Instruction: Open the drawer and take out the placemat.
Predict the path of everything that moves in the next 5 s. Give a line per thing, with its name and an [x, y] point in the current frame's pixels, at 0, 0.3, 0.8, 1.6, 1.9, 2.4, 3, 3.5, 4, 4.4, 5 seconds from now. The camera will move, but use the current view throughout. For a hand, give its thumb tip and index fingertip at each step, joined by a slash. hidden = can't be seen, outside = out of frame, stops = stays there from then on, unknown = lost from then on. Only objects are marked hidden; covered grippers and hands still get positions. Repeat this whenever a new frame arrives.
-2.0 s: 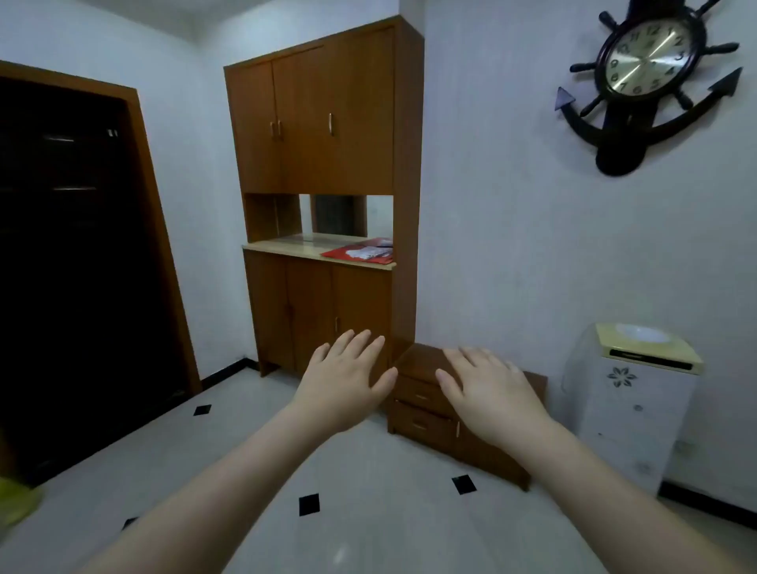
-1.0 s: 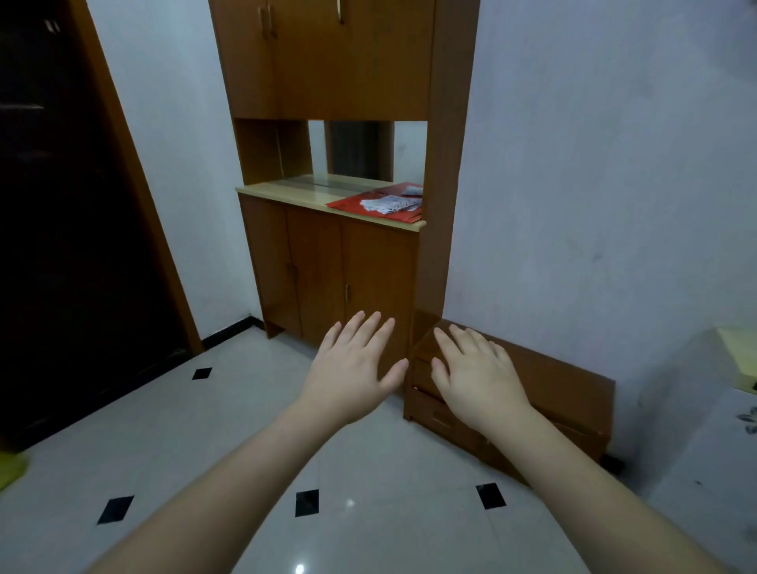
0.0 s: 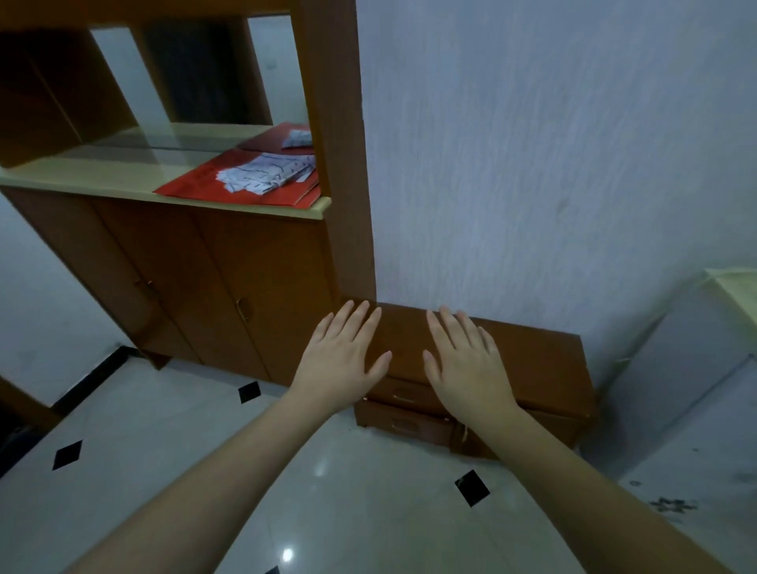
wooden drawer with metal handle: [406, 396] [406, 396] [406, 396] [406, 396] [405, 394] [406, 401] [404, 400] [400, 417] [398, 428] stops
left hand: [392, 345]/[379, 300] [387, 311]/[378, 276] [373, 315]/[378, 293] [382, 390]/[386, 371] [380, 395]/[385, 376] [376, 408]/[382, 382] [371, 417]/[377, 398] [364, 441]/[367, 428] [357, 451]/[362, 445] [368, 432]/[363, 439] [369, 443]/[371, 432]
right hand: [426, 348]/[432, 313] [411, 317]/[417, 290] [392, 324]/[405, 307] [397, 400]/[405, 385] [401, 410]/[410, 394] [397, 432]/[408, 411] [412, 415]/[421, 407] [407, 454]/[416, 435] [402, 465]/[412, 457] [405, 441]/[410, 450] [391, 448]/[392, 437]

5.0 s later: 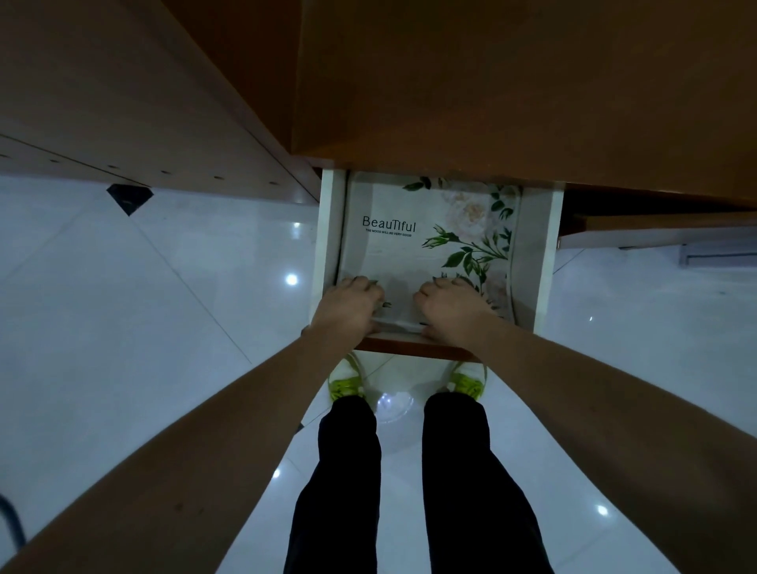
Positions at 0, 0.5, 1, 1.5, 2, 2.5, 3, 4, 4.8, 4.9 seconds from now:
white floral "Beautiful" placemat: [426, 251] [431, 237] [433, 235] [442, 217] [446, 209] [450, 214] [458, 209] [443, 359] [420, 470] [426, 508]
stack of placemats with pink floral top: hidden hidden hidden hidden [454, 260] [458, 270] [470, 254] [453, 388] hidden hidden
left hand: [379, 326]/[378, 295] [377, 320]/[389, 281] [354, 322]/[371, 297] [374, 259]/[395, 229] [364, 265]/[385, 251] [365, 284]/[389, 260] [350, 278]/[387, 254] [376, 389]/[380, 360] [324, 383]/[318, 377] [320, 393]/[307, 381]
right hand: [424, 323]/[420, 295] [468, 328]/[460, 321] [437, 320]/[436, 314] [430, 305]/[428, 295] [439, 304]/[432, 304] [456, 293]/[453, 291] [512, 304]/[482, 308] [517, 353]/[513, 355] [521, 438]/[507, 405] [527, 461]/[520, 411]

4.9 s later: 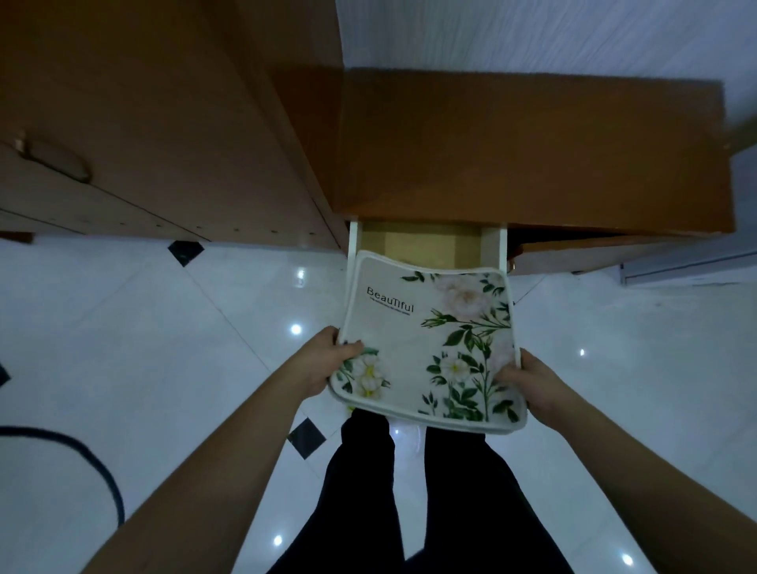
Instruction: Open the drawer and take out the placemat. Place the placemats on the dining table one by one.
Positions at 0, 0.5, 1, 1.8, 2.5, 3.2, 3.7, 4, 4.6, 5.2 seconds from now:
white floral "Beautiful" placemat: [428, 343] [451, 294] [482, 316] [661, 400] hidden hidden hidden hidden hidden hidden
left hand: [365, 345]/[354, 345] [331, 335]/[321, 268] [297, 246]/[298, 256] [271, 383]/[297, 352] unknown
right hand: [488, 376]/[485, 355] [563, 361]/[562, 302] [680, 338]/[677, 295] outside unknown

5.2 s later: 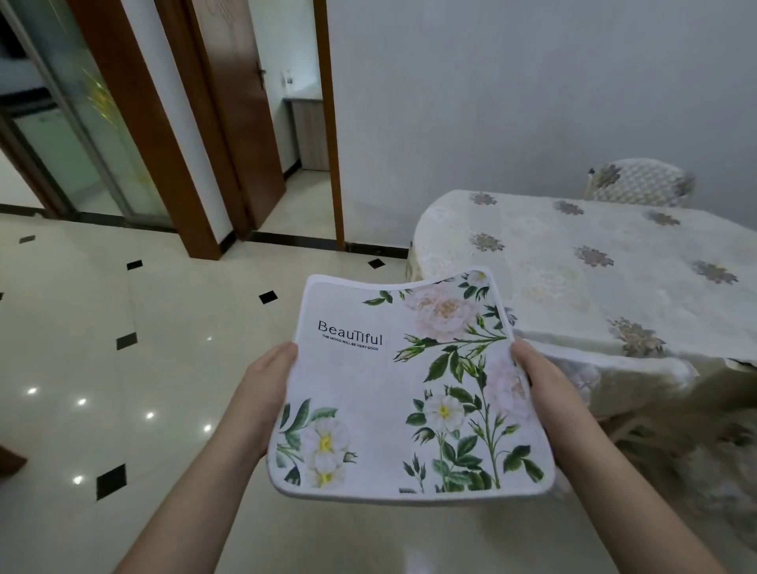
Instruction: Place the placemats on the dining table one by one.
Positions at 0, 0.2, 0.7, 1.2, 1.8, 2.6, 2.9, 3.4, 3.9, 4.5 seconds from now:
white floral "Beautiful" placemat: [408, 387] [414, 338] [384, 277] [316, 243] [332, 213] [369, 181] [377, 172] [418, 188] [445, 219] [442, 225]
left hand: [300, 347]/[316, 357] [319, 305]/[334, 314] [309, 255]/[319, 258] [248, 225]/[259, 228] [284, 193]/[292, 199] [339, 168]/[341, 168] [355, 159]/[359, 157] [408, 171]/[414, 170] [448, 198]/[451, 201] [452, 207]/[453, 209]
right hand: [510, 346]/[481, 348] [501, 301]/[482, 302] [446, 244]/[427, 249] [370, 216]/[361, 227] [381, 198]/[372, 206] [403, 178]/[402, 173] [406, 174]/[409, 171] [438, 197]/[449, 195] [459, 232]/[469, 235] [445, 240]/[454, 245]

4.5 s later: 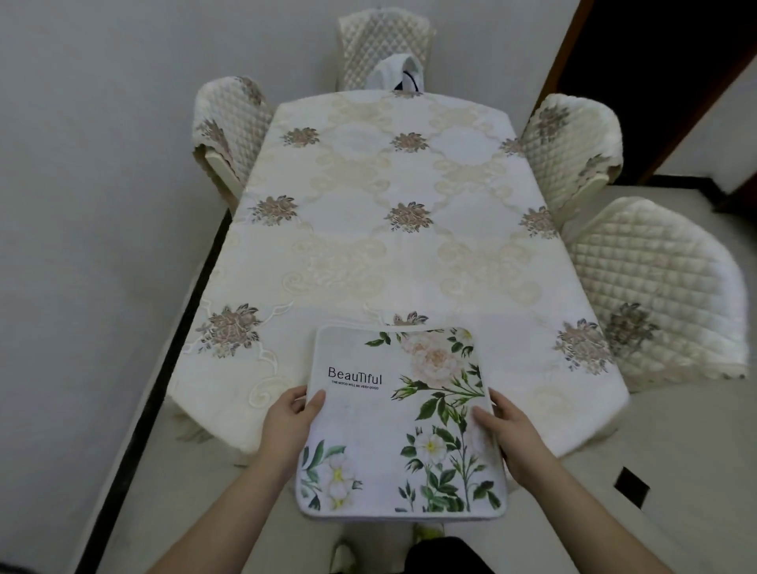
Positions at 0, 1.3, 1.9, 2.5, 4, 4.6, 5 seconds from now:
white floral "Beautiful" placemat: [400, 420] [398, 424] [404, 435] [411, 438] outside outside outside
left hand: [323, 394]/[318, 392] [316, 432]/[308, 395] [326, 436]/[308, 402] [322, 433]/[314, 398] outside outside outside
right hand: [473, 411]/[471, 394] [483, 442]/[482, 405] [485, 439]/[484, 409] [488, 433]/[491, 392] outside/[90, 557] outside [18, 461]/[18, 402]

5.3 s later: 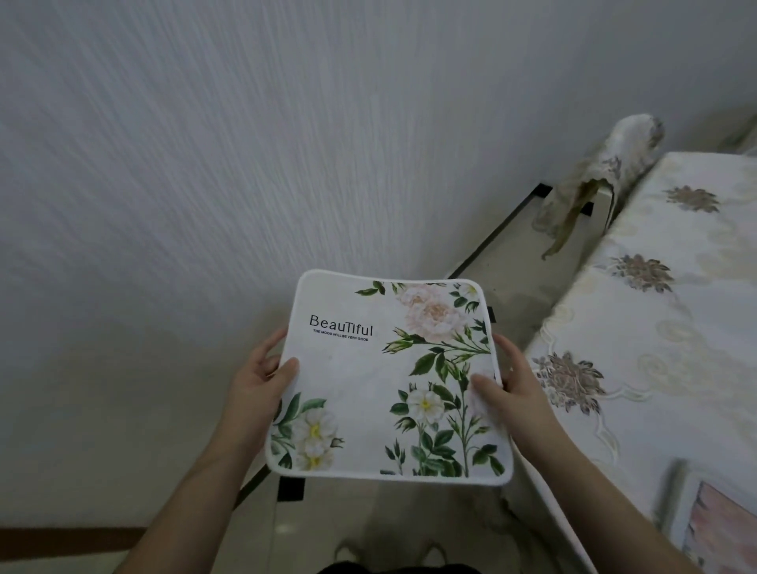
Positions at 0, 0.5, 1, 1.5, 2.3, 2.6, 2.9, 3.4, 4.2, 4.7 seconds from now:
white floral "Beautiful" placemat: [390, 376] [395, 304] [428, 276] [503, 264] [605, 272] [626, 271] [642, 293] [634, 348] [624, 360] [628, 353]
left hand: [298, 364]/[292, 331] [320, 274]/[317, 249] [365, 233]/[371, 210] [454, 207]/[465, 189] [580, 208]/[599, 195] [617, 209]/[640, 199] [649, 234]/[677, 228] [669, 290]/[699, 290] [655, 297]/[688, 304] [705, 322]/[713, 336]
right hand: [472, 378]/[488, 335] [454, 302]/[475, 271] [484, 287]/[515, 263] [561, 281]/[602, 267] [658, 302]/[714, 298] [660, 302]/[719, 311] [653, 327]/[706, 349] [627, 388]/[668, 415] [607, 393]/[634, 422] [678, 387]/[702, 412]

